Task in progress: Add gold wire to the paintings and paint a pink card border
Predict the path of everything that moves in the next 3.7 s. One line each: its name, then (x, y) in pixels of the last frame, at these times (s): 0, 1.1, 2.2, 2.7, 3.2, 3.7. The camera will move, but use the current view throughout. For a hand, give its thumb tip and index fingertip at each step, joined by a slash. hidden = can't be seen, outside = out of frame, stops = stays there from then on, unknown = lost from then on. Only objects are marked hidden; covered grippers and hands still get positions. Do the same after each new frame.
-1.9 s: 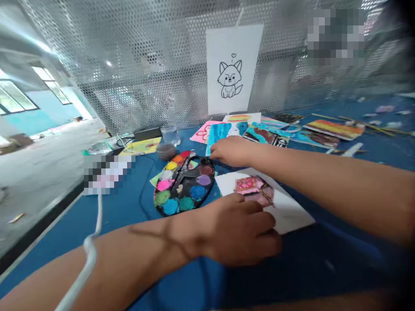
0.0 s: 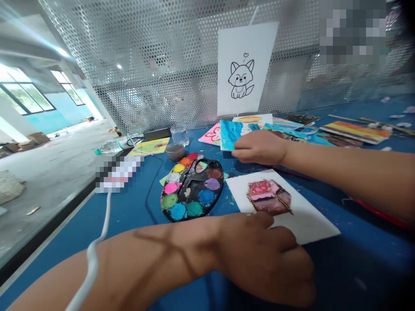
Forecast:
left hand: (309, 271)/(284, 270) (299, 273)/(282, 270) (269, 273)/(265, 252) (262, 274)/(265, 258) (269, 278)/(267, 263) (268, 275)/(266, 262)

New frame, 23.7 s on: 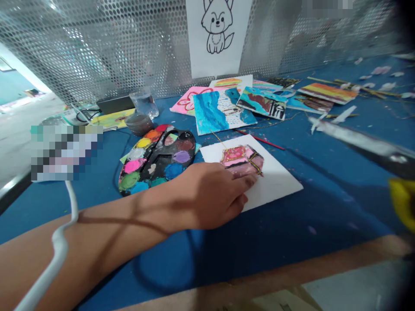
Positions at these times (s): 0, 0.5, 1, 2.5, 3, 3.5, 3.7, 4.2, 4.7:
left hand: (243, 196)/(251, 177) (240, 196)/(253, 179) (241, 196)/(252, 176) (244, 195)/(254, 176) (243, 195)/(253, 179) (243, 196)/(255, 180) (242, 197)/(255, 180) (244, 194)/(257, 177) (237, 195)/(248, 186)

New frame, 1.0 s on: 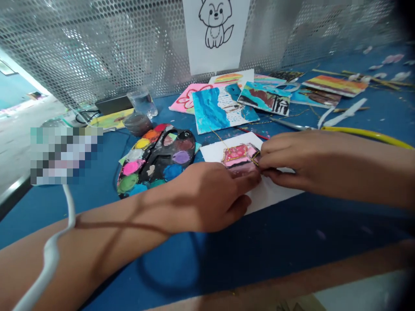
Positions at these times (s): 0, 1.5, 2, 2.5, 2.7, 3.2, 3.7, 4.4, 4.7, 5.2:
left hand: (244, 197)/(254, 175) (247, 196)/(257, 176) (246, 196)/(256, 179) (245, 198)/(258, 179) (245, 198)/(258, 179) (246, 195)/(260, 177) (239, 197)/(250, 186) (239, 196)/(247, 190) stops
right hand: (265, 172)/(261, 179) (262, 175)/(260, 183) (263, 176)/(264, 184) (272, 172)/(263, 181) (274, 175)/(267, 184) (275, 176)/(264, 185) (278, 173)/(267, 183) unknown

